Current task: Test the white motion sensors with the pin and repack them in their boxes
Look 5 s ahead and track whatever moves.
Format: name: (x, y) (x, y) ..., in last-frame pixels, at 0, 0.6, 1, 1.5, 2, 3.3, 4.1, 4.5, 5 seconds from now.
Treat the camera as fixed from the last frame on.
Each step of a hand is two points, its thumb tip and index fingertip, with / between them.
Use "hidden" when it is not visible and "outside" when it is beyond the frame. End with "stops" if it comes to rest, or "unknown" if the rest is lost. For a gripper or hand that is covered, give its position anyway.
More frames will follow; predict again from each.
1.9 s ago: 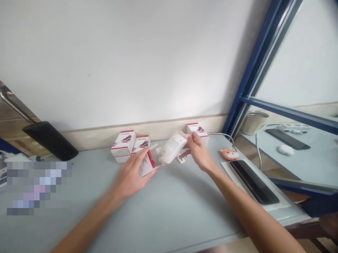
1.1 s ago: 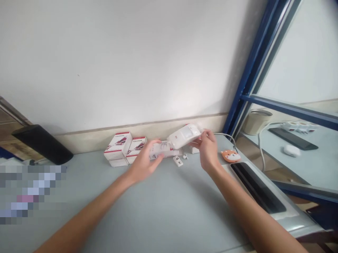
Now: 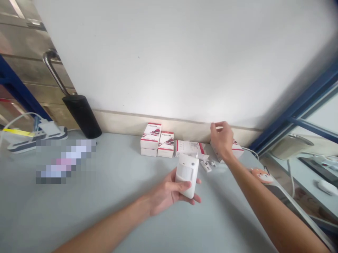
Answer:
white motion sensor with antenna: (187, 176) (190, 175) (189, 177) (192, 183) (186, 184) (179, 179) (179, 177) stops
left hand: (193, 183)/(195, 174) (185, 168)/(193, 167) (184, 171)/(195, 170) (185, 173)/(201, 190) (181, 171)/(192, 187) (175, 172)/(187, 174) (175, 171)/(187, 173) (173, 169)/(185, 174) (173, 168)/(184, 173)
right hand: (214, 122)/(215, 126) (203, 151)/(198, 156) (199, 160)/(199, 171) (237, 140)/(237, 146) (253, 135)/(254, 140) (252, 134)/(250, 142) (229, 144)/(230, 155) (225, 147)/(225, 157) (211, 156)/(213, 165)

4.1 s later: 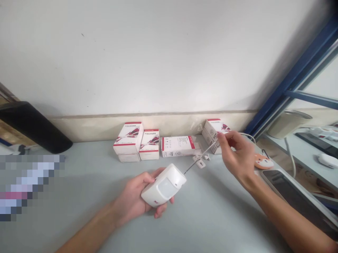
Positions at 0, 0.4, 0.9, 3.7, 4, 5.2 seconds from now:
white motion sensor with antenna: (164, 186) (162, 186) (161, 185) (152, 185) (151, 183) (155, 197)
left hand: (157, 180)/(174, 179) (155, 178)/(172, 180) (154, 177)/(171, 179) (145, 176)/(162, 177) (145, 173)/(161, 179) (152, 182)/(165, 189)
right hand: (219, 135)/(222, 147) (214, 140)/(216, 152) (199, 153)/(204, 164) unknown

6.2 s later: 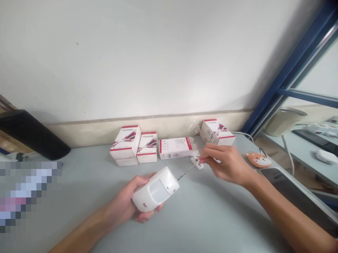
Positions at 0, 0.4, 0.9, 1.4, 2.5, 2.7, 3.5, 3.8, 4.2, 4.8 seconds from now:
left hand: (148, 179)/(165, 185) (145, 176)/(158, 194) (147, 176)/(160, 195) (146, 177)/(161, 193) (144, 180)/(161, 187) (144, 185)/(162, 184) (145, 183)/(161, 182) (145, 185)/(162, 183) (147, 187)/(165, 190) (151, 184)/(163, 181)
right hand: (208, 157)/(203, 163) (228, 136)/(226, 141) (243, 128)/(240, 133) (238, 127)/(238, 127) (233, 124)/(226, 130) (232, 124)/(229, 122) (225, 133)/(234, 131) (206, 146)/(207, 145) (190, 166)/(191, 168) (193, 136)/(184, 132)

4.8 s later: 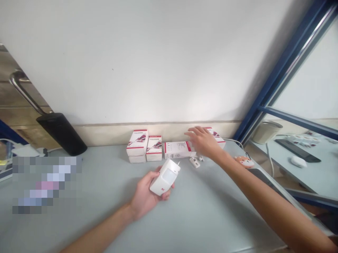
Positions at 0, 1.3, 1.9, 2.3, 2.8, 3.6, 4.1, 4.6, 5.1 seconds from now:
white motion sensor with antenna: (165, 177) (163, 177) (168, 183) (165, 178) (165, 178) (165, 174) (165, 170) (171, 168) (173, 172)
clear plastic bag: hidden (187, 158) (186, 158) (188, 150) (187, 151) (181, 153) (175, 151) (172, 155) (171, 166)
left hand: (161, 173)/(170, 172) (157, 172)/(170, 173) (161, 175)/(173, 166) (159, 172)/(174, 168) (160, 174)/(172, 183) (161, 170)/(169, 172) (159, 164)/(167, 161) (163, 173)/(161, 159) (170, 182)/(171, 173)
right hand: (193, 140)/(186, 137) (200, 149)/(193, 148) (197, 152)/(190, 151) (186, 166)/(180, 160) (183, 170)/(176, 165) (179, 176)/(173, 173) (179, 169)/(182, 166) (175, 172)/(171, 167) (174, 188)/(173, 173)

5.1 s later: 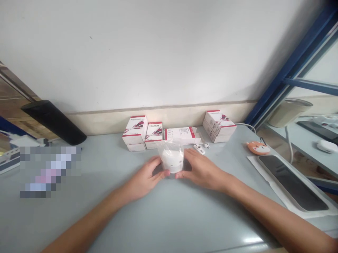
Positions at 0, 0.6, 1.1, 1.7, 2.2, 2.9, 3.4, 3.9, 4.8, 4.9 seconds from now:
white motion sensor with antenna: (173, 160) (174, 160) (159, 154) (159, 157) (170, 163) (173, 152) (190, 127) (193, 126) (201, 123) (190, 124)
red and white flap-lid box: (180, 136) (180, 136) (180, 136) (180, 136) (180, 136) (180, 136) (180, 136) (180, 136) (183, 152) (176, 154)
clear plastic bag: (171, 154) (174, 157) (157, 153) (160, 156) (170, 162) (173, 152) (190, 127) (194, 124) (205, 117) (194, 118)
left hand: (169, 171)/(171, 162) (172, 173)/(172, 160) (158, 153)/(164, 149) (161, 157)/(161, 145) (167, 174)/(168, 157) (168, 162)/(173, 145) (186, 112)/(183, 129) (219, 103)/(206, 116) (185, 148)/(181, 125) (173, 150)/(167, 128)
right hand: (174, 177)/(174, 161) (175, 178)/(173, 165) (177, 161)/(183, 170) (177, 155)/(181, 156) (184, 151)/(188, 153) (186, 147)/(188, 152) (201, 133)/(210, 136) unknown

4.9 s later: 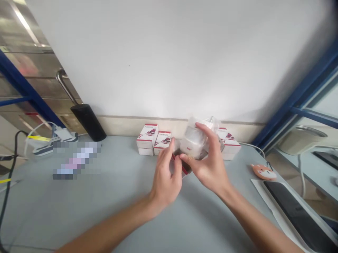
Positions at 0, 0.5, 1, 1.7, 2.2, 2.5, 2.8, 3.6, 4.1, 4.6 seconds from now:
white motion sensor with antenna: (195, 139) (173, 147) (172, 153) (172, 161) hidden hidden hidden hidden hidden hidden
red and white flap-lid box: (180, 163) (169, 168) (176, 167) (173, 166) (169, 169) (168, 169) (172, 166) (172, 168) (170, 167) (170, 165)
clear plastic bag: (199, 134) (175, 143) (173, 150) (172, 160) hidden hidden hidden hidden hidden hidden
white mounting bracket: hidden hidden hidden (203, 162) (163, 160) (167, 161) (170, 161) (171, 161) (170, 161) (170, 157)
left hand: (178, 159)/(176, 139) (168, 169)/(160, 147) (172, 179)/(167, 160) (168, 170)/(162, 165) (167, 171)/(159, 164) (166, 170)/(159, 165) (168, 170)/(163, 162) (166, 169)/(169, 158) (169, 171)/(164, 153) (166, 168)/(173, 158)
right hand: (182, 155)/(196, 127) (171, 169)/(169, 148) (174, 177)/(168, 171) (203, 162)/(202, 162) (177, 163)/(164, 165) (174, 161)/(165, 170) (209, 152)/(206, 150) (191, 162)/(180, 166) (194, 165)/(179, 162) (180, 158)/(183, 148)

